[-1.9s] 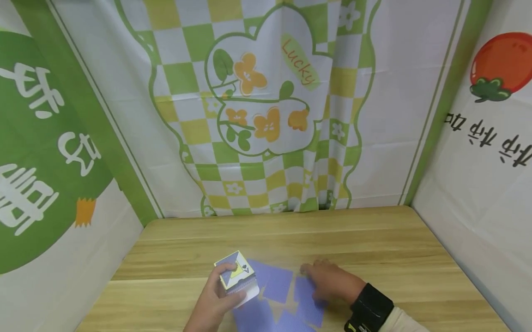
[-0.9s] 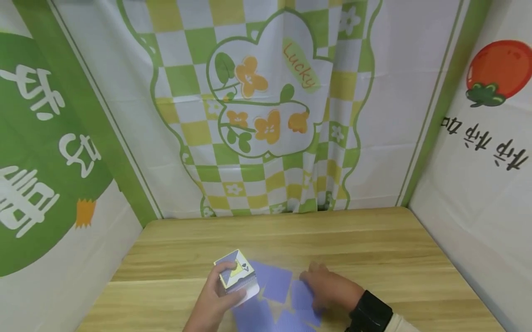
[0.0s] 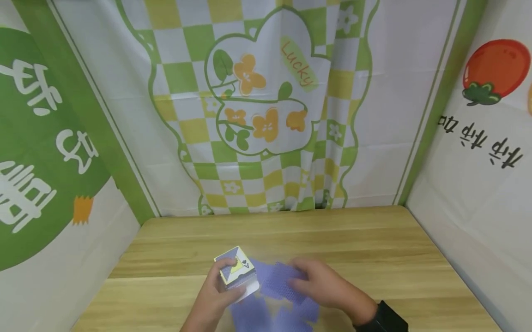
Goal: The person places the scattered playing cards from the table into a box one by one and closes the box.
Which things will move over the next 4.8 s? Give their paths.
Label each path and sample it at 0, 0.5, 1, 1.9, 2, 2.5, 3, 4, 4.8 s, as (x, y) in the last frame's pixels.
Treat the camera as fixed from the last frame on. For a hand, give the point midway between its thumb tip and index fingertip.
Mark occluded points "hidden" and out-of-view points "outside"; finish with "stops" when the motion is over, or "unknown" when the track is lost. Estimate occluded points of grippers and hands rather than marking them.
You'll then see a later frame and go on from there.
blue-backed playing card: (285, 282) (268, 302) (265, 301) (255, 294) (253, 291) (260, 286) hidden hidden hidden
blue-backed playing card: (306, 309) (306, 309) (306, 309) (306, 309) (306, 309) (306, 309) (306, 309) (306, 309) (295, 304)
left hand: (235, 274) (235, 275) (238, 277) (237, 277) (238, 278) (245, 277) (238, 278) (229, 279) (230, 282)
right hand: (279, 277) (262, 291) (258, 291) (253, 284) (253, 283) (259, 271) (280, 271) (317, 294) (291, 298)

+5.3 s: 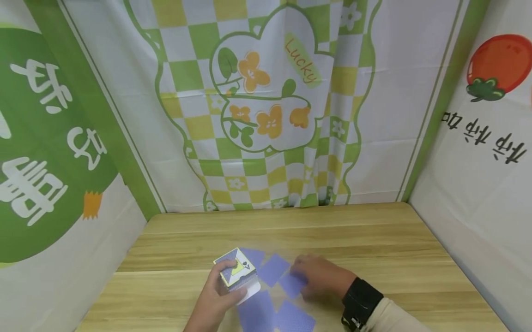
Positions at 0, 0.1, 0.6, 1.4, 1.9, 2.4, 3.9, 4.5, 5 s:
blue-backed playing card: (294, 282) (295, 282) (311, 283) (321, 287) (319, 287) (321, 286) (295, 279) (274, 297) (265, 302)
right hand: (290, 280) (292, 280) (307, 281) (322, 287) (316, 285) (317, 284) (287, 267) (270, 288) (261, 293)

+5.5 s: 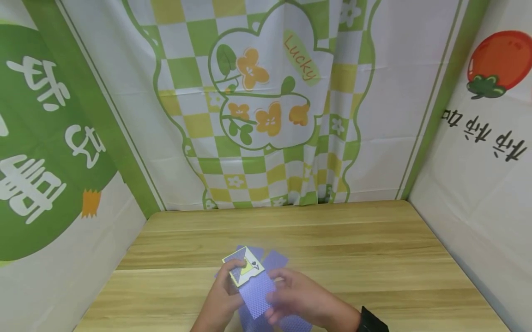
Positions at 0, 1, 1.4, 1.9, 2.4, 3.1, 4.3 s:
playing card box: (244, 267) (248, 269) (236, 266) (229, 269) (226, 269) (228, 270) (233, 269)
blue-backed playing card: (275, 262) (275, 262) (275, 262) (275, 262) (265, 268) (258, 261) (293, 284)
left hand: (242, 276) (247, 277) (234, 273) (228, 274) (224, 277) (226, 276) (231, 276)
right hand: (257, 287) (256, 271) (263, 269) (276, 276) (266, 264) (260, 262) (297, 282)

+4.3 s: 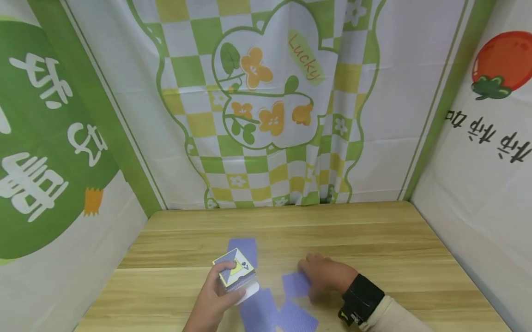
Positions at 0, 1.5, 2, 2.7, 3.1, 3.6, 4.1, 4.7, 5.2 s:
playing card box: (235, 269) (235, 270) (234, 270) (239, 270) (240, 269) (240, 267) (249, 273) (244, 276) (244, 275)
blue-backed playing card: (297, 285) (319, 285) (340, 289) (282, 297) (266, 301) (261, 297) (256, 290) hidden hidden
left hand: (233, 276) (233, 277) (232, 276) (237, 277) (239, 278) (238, 278) (248, 282) (243, 283) (241, 282)
right hand: (300, 282) (318, 286) (336, 290) (278, 292) (263, 295) (259, 291) (260, 272) (276, 292) (296, 314)

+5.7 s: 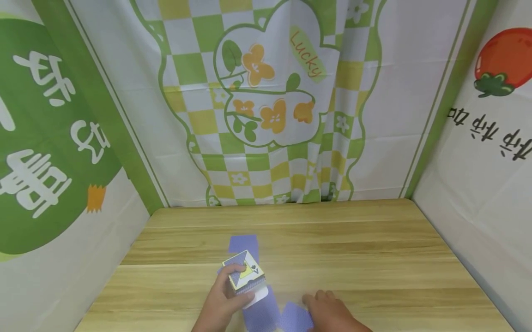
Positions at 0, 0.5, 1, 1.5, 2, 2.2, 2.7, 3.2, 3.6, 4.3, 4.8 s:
blue-backed playing card: (297, 319) (297, 319) (298, 318) (300, 314) (302, 313) (301, 312) (302, 311) (319, 289) (344, 274) (332, 271) (291, 298)
right hand: (296, 315) (297, 322) (298, 319) (301, 313) (305, 312) (305, 312) (303, 311) (318, 290) (340, 273) (326, 266) (288, 290)

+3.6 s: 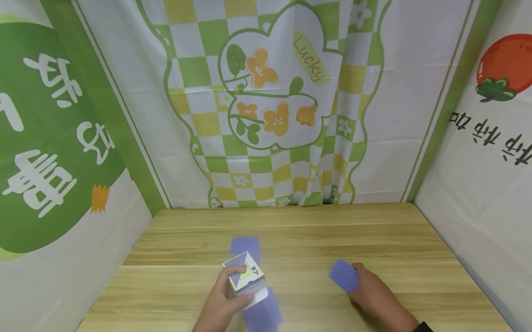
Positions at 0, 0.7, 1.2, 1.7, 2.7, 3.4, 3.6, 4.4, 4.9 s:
playing card box: (244, 273) (245, 272) (246, 271) (248, 269) (249, 268) (243, 269) (233, 267) (222, 269) (217, 271)
blue-backed playing card: (346, 277) (334, 273) (293, 299) (277, 304) (261, 289) hidden hidden hidden hidden
left hand: (243, 279) (243, 278) (245, 278) (247, 278) (247, 279) (242, 276) (233, 273) (222, 274) (217, 277)
right hand: (341, 276) (328, 268) (290, 292) (275, 299) (262, 283) (263, 279) (264, 289) (259, 277) (248, 250)

